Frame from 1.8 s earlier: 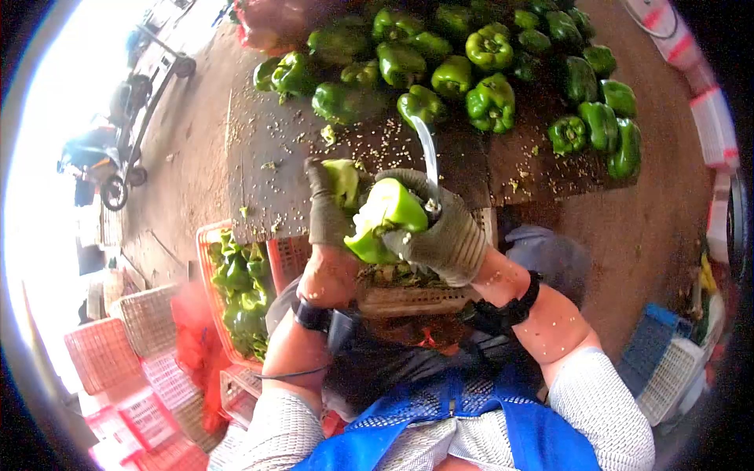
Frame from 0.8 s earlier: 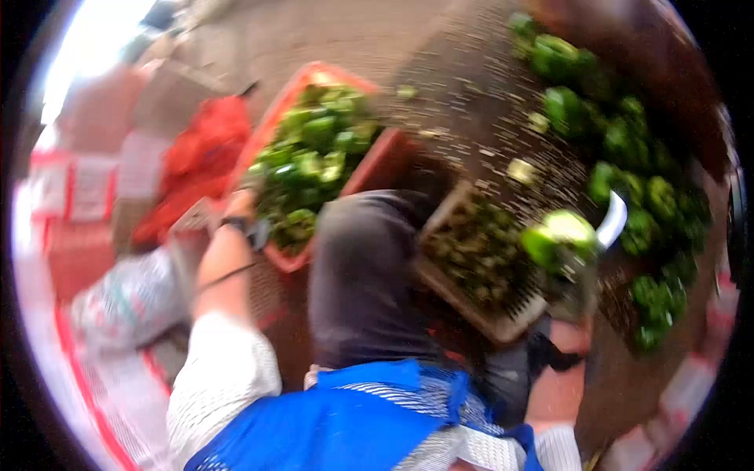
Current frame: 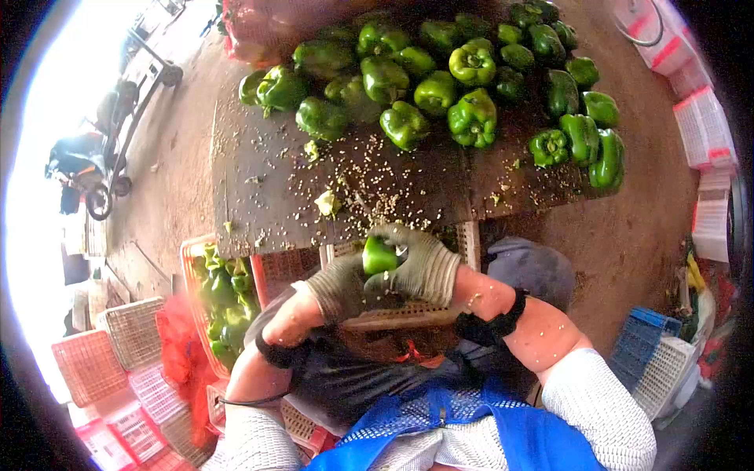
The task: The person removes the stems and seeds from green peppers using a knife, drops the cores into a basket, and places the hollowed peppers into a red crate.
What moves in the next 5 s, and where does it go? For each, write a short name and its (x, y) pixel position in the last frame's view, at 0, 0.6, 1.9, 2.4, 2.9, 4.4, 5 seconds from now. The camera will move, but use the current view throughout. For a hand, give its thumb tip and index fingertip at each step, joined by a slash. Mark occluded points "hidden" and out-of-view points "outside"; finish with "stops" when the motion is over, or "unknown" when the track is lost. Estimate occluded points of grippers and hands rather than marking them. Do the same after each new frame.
curved knife: (398, 245) (369, 232) (374, 247) (403, 195) (392, 188) (392, 215) (367, 215)
cut green pepper: (379, 256) (370, 271) (372, 287) (375, 256) (381, 226) (213, 329) (245, 313)
pale pepper core: hidden hidden hidden (318, 249) (354, 219) (390, 178) (390, 178)
left hand: (390, 288)/(399, 273) (385, 321)/(402, 287) (395, 334)/(403, 304) (335, 262)/(338, 247) (369, 221)/(351, 211) (196, 319)/(200, 317) (217, 308)/(210, 321)
right hand: (365, 291)/(365, 238) (362, 298)/(349, 256) (366, 310)/(349, 271) (370, 243)/(365, 231) (364, 248)/(365, 212) (368, 264)/(369, 237) (345, 257)/(347, 242)

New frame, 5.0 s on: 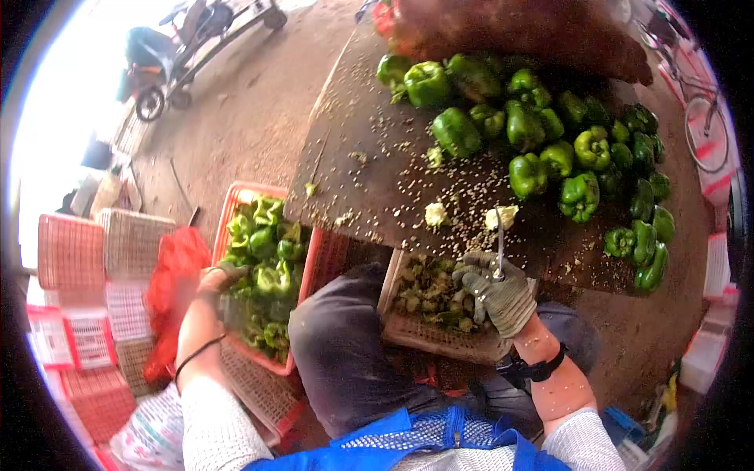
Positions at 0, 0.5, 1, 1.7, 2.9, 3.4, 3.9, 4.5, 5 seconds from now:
curved knife: (500, 245) (528, 243) (514, 256) (519, 238) (495, 247) (474, 258) (442, 262) (457, 270) (491, 273)
green pepper with orange blemish: (394, 71) (392, 67) (408, 148) (455, 210) (461, 233) (487, 233) (465, 221) (444, 215) (480, 233)
left hand: (248, 264)/(232, 273) (392, 85)/(414, 64) (408, 176)/(428, 122) (455, 231)/(469, 198) (447, 221)/(472, 211) (525, 303)/(460, 182) (461, 207)/(480, 193) (438, 198)/(467, 198) (493, 257)/(485, 179)
right hand: (466, 275)/(465, 261) (498, 271)/(500, 259) (500, 285)/(501, 269) (503, 269)/(505, 258) (491, 279)/(481, 261) (471, 305)/(464, 290) (436, 303)/(437, 294) (463, 296)/(457, 287) (487, 339)/(478, 330)

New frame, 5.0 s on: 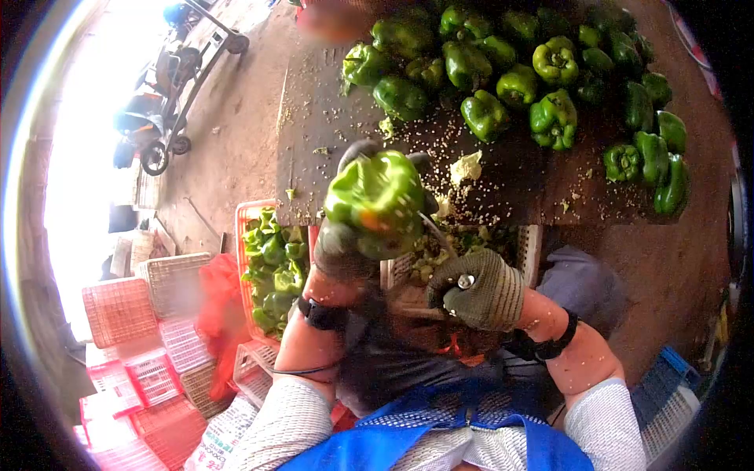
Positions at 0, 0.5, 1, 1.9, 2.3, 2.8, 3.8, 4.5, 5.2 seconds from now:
curved knife: (438, 235) (435, 265) (443, 269) (461, 158) (446, 196) (484, 173) (482, 173) (518, 159) (489, 197)
green pepper with orange blemish: (376, 203) (389, 231) (393, 186) (441, 199) (438, 208) (448, 190) (461, 201) (482, 187) (445, 227)
left hand: (343, 233)/(374, 145) (395, 229)/(400, 182) (426, 231)/(395, 144) (424, 184)/(427, 174) (403, 170)/(423, 186) (390, 174)/(391, 171) (418, 238)/(427, 218) (423, 181)/(416, 154) (379, 228)/(429, 203)
right hand: (446, 308)/(435, 299) (422, 316)/(410, 309) (427, 311)/(413, 309) (431, 226)/(450, 192) (429, 240)/(447, 201) (446, 218)/(465, 188) (452, 220)/(460, 194) (478, 207)/(476, 202) (464, 245)/(451, 228)

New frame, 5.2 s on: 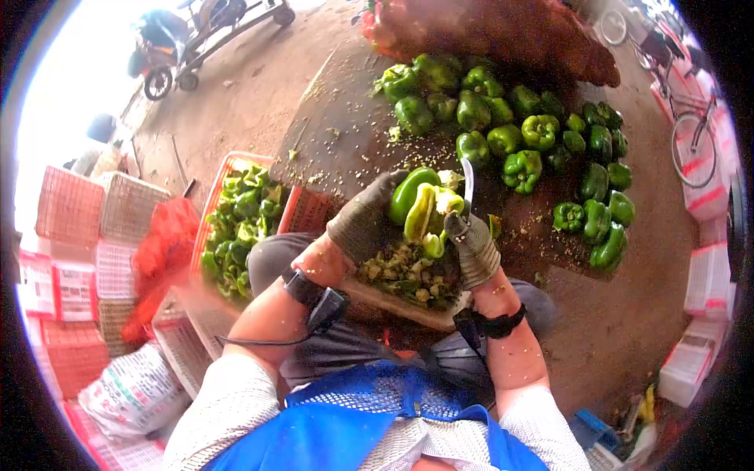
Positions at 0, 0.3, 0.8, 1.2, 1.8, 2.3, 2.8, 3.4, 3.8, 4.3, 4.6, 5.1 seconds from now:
curved knife: (468, 188) (393, 264) (280, 240) (323, 228) (359, 207) (357, 172) (394, 196) (292, 111) (396, 168) (383, 149) (362, 118) (397, 167)
green pepper with orange blemish: (426, 207) (395, 230) (197, 272) (215, 267) (210, 264) (210, 264) hidden hidden hidden hidden hidden hidden
left hand: (399, 172)/(429, 176) (393, 249)/(386, 208) (167, 284)/(168, 261) (226, 284)/(218, 271) (254, 274)/(240, 260) (264, 283)/(252, 267) (221, 236)/(210, 219) (243, 239)/(234, 231) (232, 239)/(225, 226) (256, 169)/(240, 167) (262, 185)/(253, 177) (253, 177)/(247, 168)
right hand: (444, 213)/(433, 206) (373, 259)/(388, 242) (264, 295)/(284, 265) (304, 261)/(319, 254) (340, 235)/(346, 237) (343, 218)/(350, 222) (371, 217)/(377, 221) (284, 130)/(291, 139) (371, 185)/(375, 193) (361, 164)/(362, 169) (340, 137)/(342, 143) (372, 179)/(374, 185)

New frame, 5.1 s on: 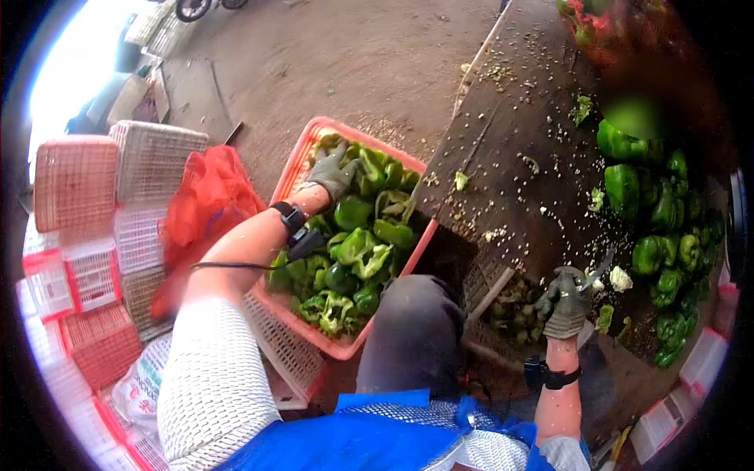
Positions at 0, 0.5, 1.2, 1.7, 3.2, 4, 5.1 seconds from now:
curved knife: (598, 271) (594, 231) (605, 261) (589, 237) (579, 322) (593, 331) (612, 337)
left hand: (357, 164)/(343, 143) (409, 207)/(412, 189) (385, 256)/(394, 216) (396, 267)/(402, 243) (288, 267)/(263, 267) (322, 237)/(300, 208) (394, 264)/(387, 232)
right hand: (566, 269)/(559, 268) (561, 233)/(553, 233) (574, 259)/(565, 258) (554, 242)/(548, 238) (550, 320)/(542, 315) (564, 329)/(558, 327) (577, 335)/(572, 328)

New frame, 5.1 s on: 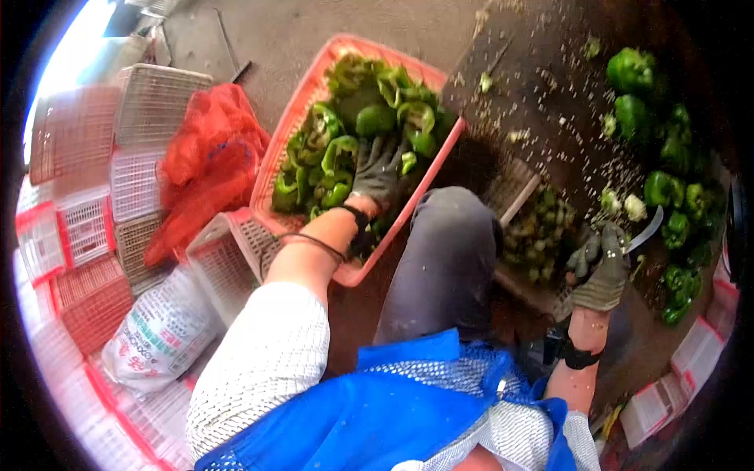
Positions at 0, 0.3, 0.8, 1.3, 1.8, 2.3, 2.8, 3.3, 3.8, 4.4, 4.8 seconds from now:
curved knife: (644, 232) (648, 293) (649, 379) (647, 384) (664, 353) (659, 349) (656, 319) (653, 385) (665, 342) (660, 318) (667, 322)
whole green pepper: (631, 71) (631, 71) (631, 71) (631, 71) (631, 71) (631, 71) (631, 71) (631, 71) (631, 71) (630, 59) (652, 337)
pale pepper core: (610, 201) (610, 201) (610, 201) (626, 197) hidden hidden hidden hidden hidden hidden hidden
green pepper trimming: (625, 250) (625, 250) (625, 250) (625, 250) (625, 250) (628, 258) (206, 303) hidden hidden hidden hidden
left hand: (411, 176)/(404, 142) (379, 208)/(376, 174) (450, 240)/(449, 197) (639, 237)/(654, 207) (620, 276)/(632, 270) (632, 268)/(642, 268) (208, 308)/(206, 305) (550, 257)/(573, 228) (605, 279)/(624, 287) (641, 59)/(621, 42) (628, 355)/(669, 319)
right hand: (610, 229)/(604, 225) (617, 287)/(613, 280) (633, 376)/(625, 370) (638, 374)/(634, 369) (658, 342)/(652, 337) (648, 333)/(643, 326) (640, 301)/(628, 317) (638, 373)/(633, 365) (654, 333)/(649, 328) (646, 317)/(643, 313) (657, 323)/(653, 310)

